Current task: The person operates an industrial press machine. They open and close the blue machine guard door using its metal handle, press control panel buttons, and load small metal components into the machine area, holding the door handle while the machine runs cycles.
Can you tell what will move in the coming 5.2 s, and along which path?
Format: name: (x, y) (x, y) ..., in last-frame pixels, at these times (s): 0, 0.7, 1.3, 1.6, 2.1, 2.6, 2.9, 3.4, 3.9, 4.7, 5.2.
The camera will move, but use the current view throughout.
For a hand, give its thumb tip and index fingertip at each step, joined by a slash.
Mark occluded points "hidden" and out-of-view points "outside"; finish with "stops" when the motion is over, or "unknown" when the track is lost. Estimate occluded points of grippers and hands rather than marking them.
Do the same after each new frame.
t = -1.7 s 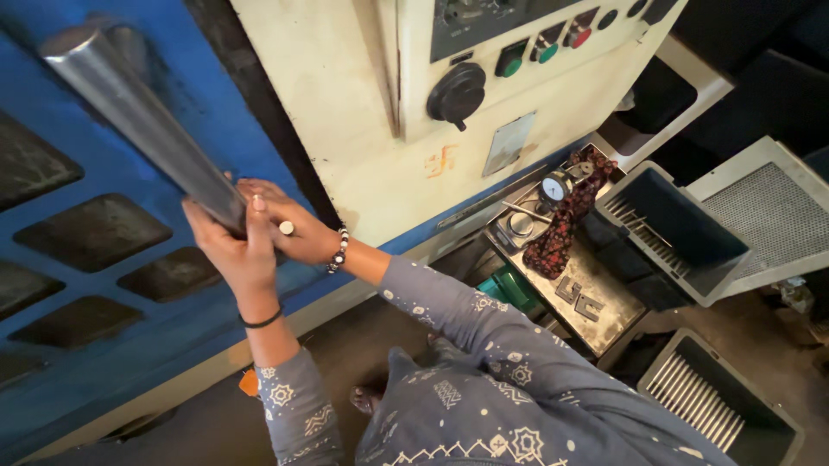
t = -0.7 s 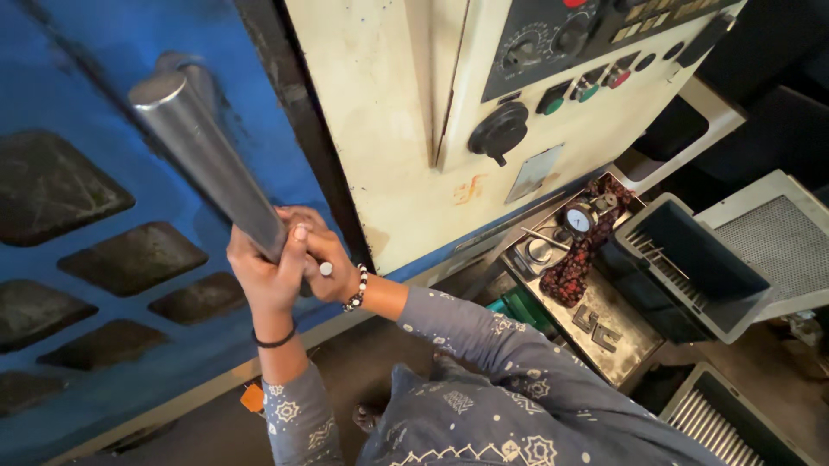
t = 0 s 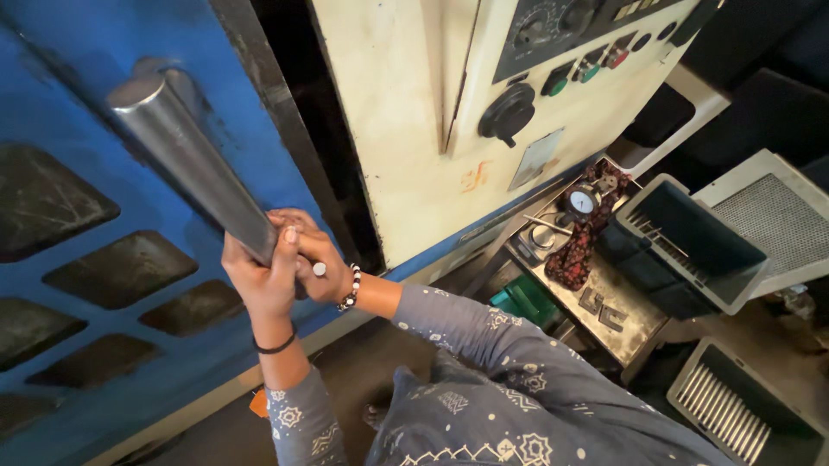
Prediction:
blue sliding guard door with metal handle: (143, 230) (153, 227) (145, 228) (135, 237) (210, 244) (171, 238) (156, 235) (175, 220) (188, 231) (235, 251) (192, 227)
small steel pin: (319, 271) (317, 263) (298, 266) (277, 267) (262, 271) (278, 272) (305, 268) (308, 267) (286, 269) (256, 283) (280, 272)
left hand: (289, 228)/(274, 221) (288, 225)/(272, 217) (269, 231)/(251, 225) (247, 236)/(231, 230) (223, 243)/(208, 236) (246, 241)/(231, 234) (275, 236)/(252, 223) (281, 236)/(254, 215) (255, 238)/(229, 223) (228, 258)/(231, 258) (250, 243)/(221, 222)
right hand: (292, 263)/(268, 227) (289, 258)/(268, 226) (263, 268)/(243, 240) (243, 275)/(219, 246) (222, 287)/(185, 239) (244, 285)/(219, 255) (274, 275)/(255, 256) (282, 273)/(260, 242) (250, 282)/(225, 251) (224, 301)/(200, 265) (248, 285)/(227, 255)

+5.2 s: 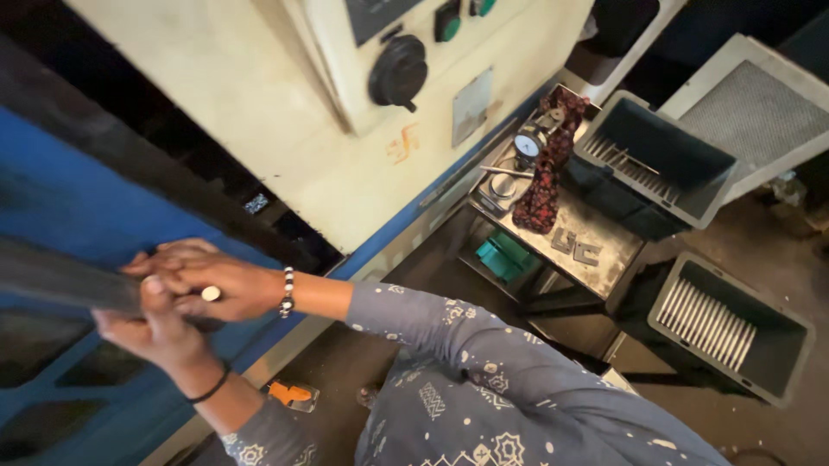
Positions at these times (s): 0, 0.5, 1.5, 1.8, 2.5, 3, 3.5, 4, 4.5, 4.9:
blue sliding guard door with metal handle: (84, 278) (30, 290) (30, 285) (35, 286) (28, 289) (31, 290) stops
small steel pin: (210, 295) (237, 276) stops
left hand: (153, 280)/(121, 263) (183, 256)/(155, 246) (181, 256)/(153, 243) (183, 257)/(154, 245) (180, 258)/(154, 247) stops
right hand: (175, 318)/(143, 293) (204, 291)/(175, 265) (202, 291)/(174, 273) (203, 293)/(175, 275) (202, 295)/(176, 277) (204, 294)/(171, 268) stops

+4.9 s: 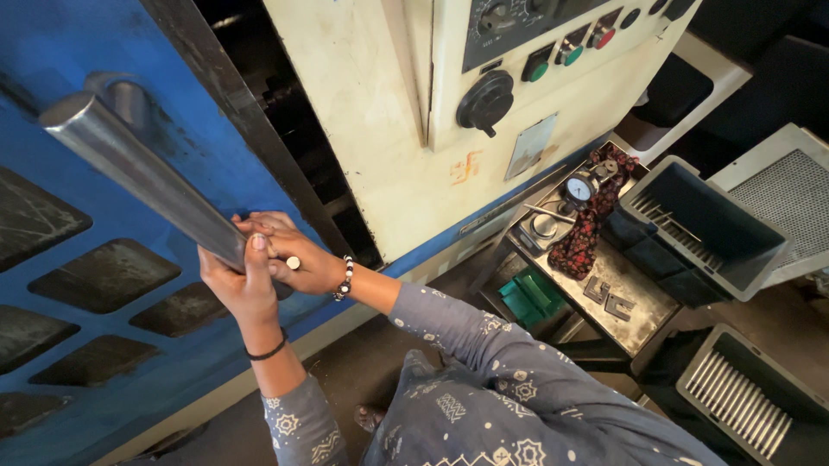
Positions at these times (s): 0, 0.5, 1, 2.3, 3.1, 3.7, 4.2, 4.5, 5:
blue sliding guard door with metal handle: (133, 236) (132, 236) (134, 236) (128, 245) (145, 252) (63, 277) (89, 300) (71, 313) (30, 325)
small steel pin: (293, 264) (293, 263) (294, 264) (288, 271) (276, 276) (293, 265) (280, 273) (272, 283) (265, 300)
left hand: (256, 236)/(236, 221) (255, 236)/(234, 221) (257, 236)/(241, 222) (250, 240)/(232, 229) (230, 243)/(214, 244) (238, 226)/(220, 243) (225, 237)/(207, 248) (216, 257)/(198, 259) (213, 277)/(186, 283)
right hand: (265, 272)/(239, 236) (263, 272)/(238, 234) (264, 273)/(239, 237) (257, 280)/(235, 263) (249, 287)/(218, 257) (257, 274)/(234, 235) (241, 277)/(217, 247) (232, 290)/(213, 264) (235, 308)/(199, 289)

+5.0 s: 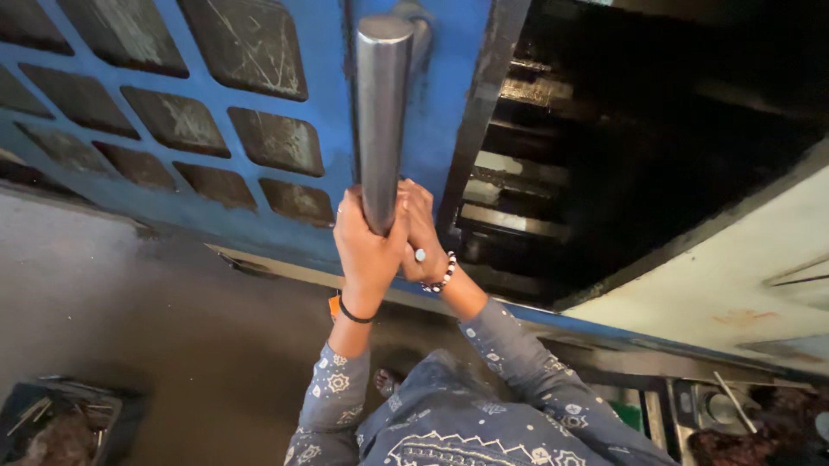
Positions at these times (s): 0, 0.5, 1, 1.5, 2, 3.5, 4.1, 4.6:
blue sliding guard door with metal handle: (266, 129) (284, 135) (289, 103) (263, 136) (209, 160) (136, 223) (180, 151) (190, 157)
small steel pin: (420, 256) (480, 288) (481, 315) (447, 236) hidden (406, 176) (410, 173) (411, 167)
left hand: (404, 204)/(383, 191) (414, 221)/(389, 207) (389, 254)/(358, 244) (320, 258)/(310, 260) (246, 256)/(228, 260) (212, 303)/(161, 318) (224, 271)/(213, 266) (227, 263)/(215, 266)
right hand: (395, 242)/(380, 201) (482, 263)/(462, 247) (506, 275)/(491, 273) (463, 195)/(466, 204) (403, 110)/(388, 113) (386, 157)/(409, 128) (389, 150)/(406, 125) (392, 143)/(408, 124)

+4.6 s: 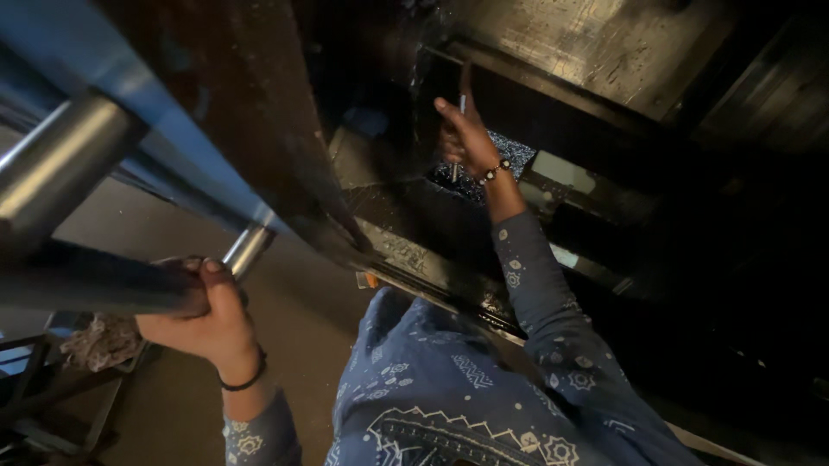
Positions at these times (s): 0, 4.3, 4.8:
machined steel pin: (446, 56) outside outside
right hand: (440, 105)/(469, 74) outside outside

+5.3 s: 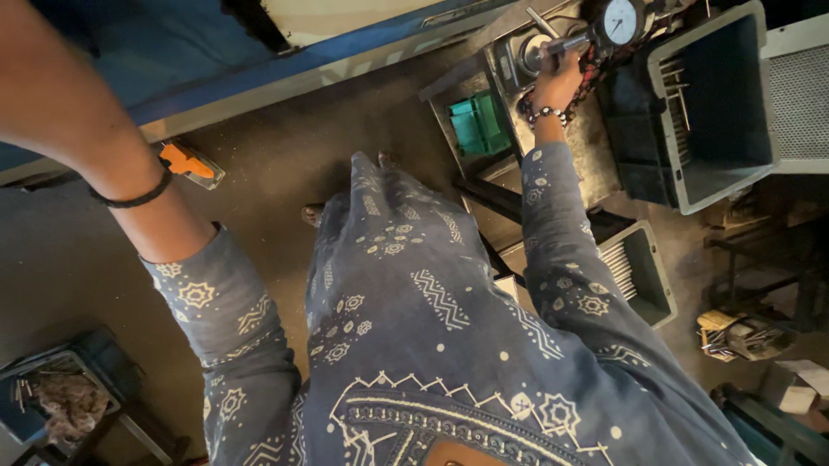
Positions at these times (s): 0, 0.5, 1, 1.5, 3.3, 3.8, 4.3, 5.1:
blue sliding guard door with metal handle: hidden (151, 54) (149, 53) (146, 48) (90, 46) hidden hidden (133, 46)
machined steel pin: (563, 45) (563, 43) (562, 48) (565, 39) (545, 56) (600, 148) (556, 51) (561, 45)
right hand: (541, 36)/(552, 30) (547, 34)/(552, 24) (537, 39)/(548, 29) (542, 30)/(558, 21) (537, 56)/(553, 48) (579, 147)/(578, 143) (537, 50)/(546, 33) (540, 40)/(550, 30)

